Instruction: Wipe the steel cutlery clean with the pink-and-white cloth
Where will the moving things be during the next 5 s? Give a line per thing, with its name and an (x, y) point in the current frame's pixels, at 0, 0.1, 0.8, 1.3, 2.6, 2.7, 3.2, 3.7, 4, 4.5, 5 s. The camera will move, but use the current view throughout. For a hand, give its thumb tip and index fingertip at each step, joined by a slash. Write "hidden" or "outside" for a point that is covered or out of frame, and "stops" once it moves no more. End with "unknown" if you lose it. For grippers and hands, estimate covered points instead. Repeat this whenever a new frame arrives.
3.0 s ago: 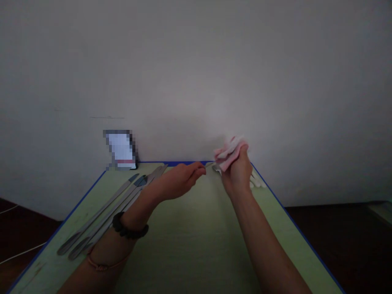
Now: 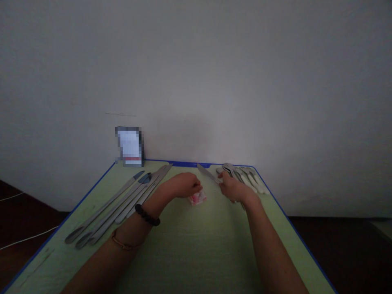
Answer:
pink-and-white cloth: (197, 197) (192, 200) (185, 184) (189, 178) (189, 184) (189, 186) (205, 179) (205, 180) (207, 181) (207, 180) (204, 181)
steel table knife: (217, 181) (215, 182) (211, 195) (226, 197) (229, 213) stops
steel table knife: (153, 185) (153, 185) (153, 185) (153, 185) (153, 185) (153, 185) (156, 188) (168, 192) (178, 199) (170, 200) (181, 186)
left hand: (201, 187)/(194, 192) (201, 185)/(195, 190) (204, 184)/(206, 174) (209, 180)/(212, 172) (165, 215)/(166, 198) (169, 219)/(171, 202) (176, 219)/(173, 199) (184, 222)/(186, 203) (165, 206)/(173, 196) (169, 210)/(166, 215) (184, 191)/(182, 200)
right hand: (222, 184)/(219, 177) (220, 187)/(215, 174) (208, 207)/(209, 205) (223, 207)/(214, 201) (188, 197)/(190, 185) (191, 195)/(192, 189) (207, 179)/(206, 182) (208, 179)/(207, 184) (212, 178)/(209, 183) (212, 178)/(209, 182) (211, 180)/(207, 180)

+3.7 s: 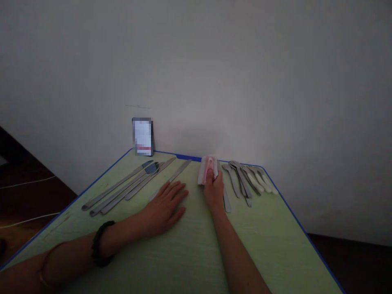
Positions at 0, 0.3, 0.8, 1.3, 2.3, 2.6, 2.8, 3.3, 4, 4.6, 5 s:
pink-and-white cloth: (208, 170) (210, 171) (210, 170) (207, 170) (201, 174) (203, 177) (206, 178) (204, 177) (202, 177) (206, 170) (203, 174)
steel table knife: (172, 179) (181, 188) (174, 188) (184, 174) (193, 172) (195, 179) (199, 180) (195, 179) (195, 179) (197, 178) (198, 177)
left hand: (184, 207)/(188, 191) (168, 190)/(176, 184) (171, 194)/(168, 199) (187, 176)/(184, 185) (189, 183)/(187, 192) (188, 187)/(187, 194) (188, 188)/(189, 202) (192, 187)/(189, 195) (193, 188)/(192, 199) (192, 187)/(193, 198) (192, 191)/(193, 201)
right hand: (211, 168)/(210, 174) (215, 169)/(212, 174) (215, 168)/(212, 173) (214, 169)/(210, 170) (208, 168)/(197, 170) (197, 176)/(195, 177) (202, 175)/(201, 173) (213, 171)/(206, 172) (210, 174)/(207, 177) (211, 174)/(213, 170) (215, 171)/(211, 171)

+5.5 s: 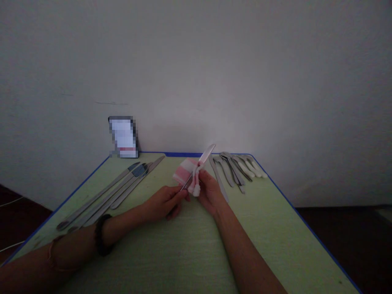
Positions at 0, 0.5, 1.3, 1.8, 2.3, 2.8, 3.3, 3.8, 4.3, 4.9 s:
steel table knife: (193, 175) (197, 174) (200, 176) (198, 170) (201, 166) (198, 163) (200, 165) (201, 167) (200, 168) (198, 169)
left hand: (187, 192)/(187, 202) (187, 194)/(185, 207) (189, 199)/(183, 209) (189, 199)/(182, 209) (187, 191)/(185, 199) (185, 193)/(180, 204) (187, 192)/(178, 209) (187, 196)/(182, 209) (188, 198)/(182, 210) (186, 195)/(172, 212)
right hand: (198, 170)/(194, 169) (196, 173)/(198, 167) (202, 164)/(195, 172) (191, 172)/(187, 175) (189, 175)/(189, 174) (182, 179)/(184, 176) (185, 179)/(183, 175) (187, 181)/(186, 179) (188, 184)/(188, 180) (187, 178)/(184, 177)

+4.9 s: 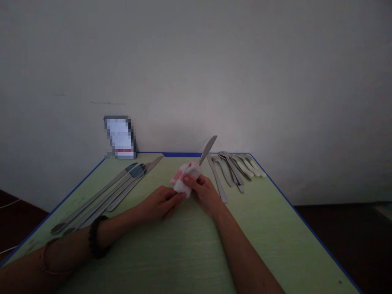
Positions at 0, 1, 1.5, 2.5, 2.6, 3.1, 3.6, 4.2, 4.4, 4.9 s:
pink-and-white cloth: (186, 177) (216, 165) (217, 165) (185, 175) (181, 168) (190, 163) (188, 163) (184, 166) stops
steel table knife: (197, 169) (197, 187) (196, 189) (187, 182) (183, 176) (189, 171) (190, 167) (188, 163) stops
left hand: (185, 195)/(171, 213) (186, 199)/(173, 214) (186, 203)/(172, 215) (185, 190)/(177, 207) (184, 186)/(178, 200) (182, 181)/(183, 200) (184, 184)/(183, 199) (186, 189)/(182, 200) stops
right hand: (186, 178)/(183, 177) (216, 162)/(204, 167) (219, 159)/(210, 166) (188, 165)/(185, 179) (182, 161)/(181, 175) (195, 153)/(190, 158) (193, 154)/(188, 159) (185, 159)/(182, 167) stops

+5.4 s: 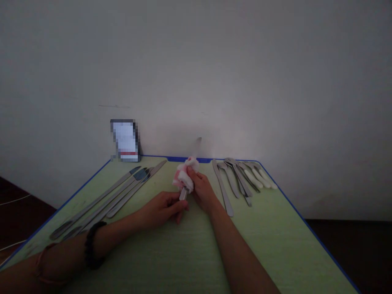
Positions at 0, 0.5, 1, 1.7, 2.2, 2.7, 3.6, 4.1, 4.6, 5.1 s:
pink-and-white cloth: (185, 175) (197, 172) (189, 172) (194, 170) (187, 172) (188, 172) (188, 173) (188, 173) (187, 173) (192, 172)
steel table knife: (189, 171) (192, 189) (191, 175) (189, 183) (187, 181) (185, 183) (186, 188) (186, 188) (186, 189) (188, 184)
left hand: (189, 202)/(180, 214) (182, 225)/(169, 236) (184, 198)/(187, 206) (186, 194)/(186, 204) (185, 195)/(174, 211) (181, 192)/(170, 210) (186, 216)/(174, 218) (187, 217)/(175, 218) (186, 214)/(175, 221) (185, 213)/(172, 215)
right hand: (189, 166)/(183, 176) (201, 160)/(196, 163) (193, 163)/(188, 171) (199, 160)/(193, 163) (192, 163)/(186, 171) unknown

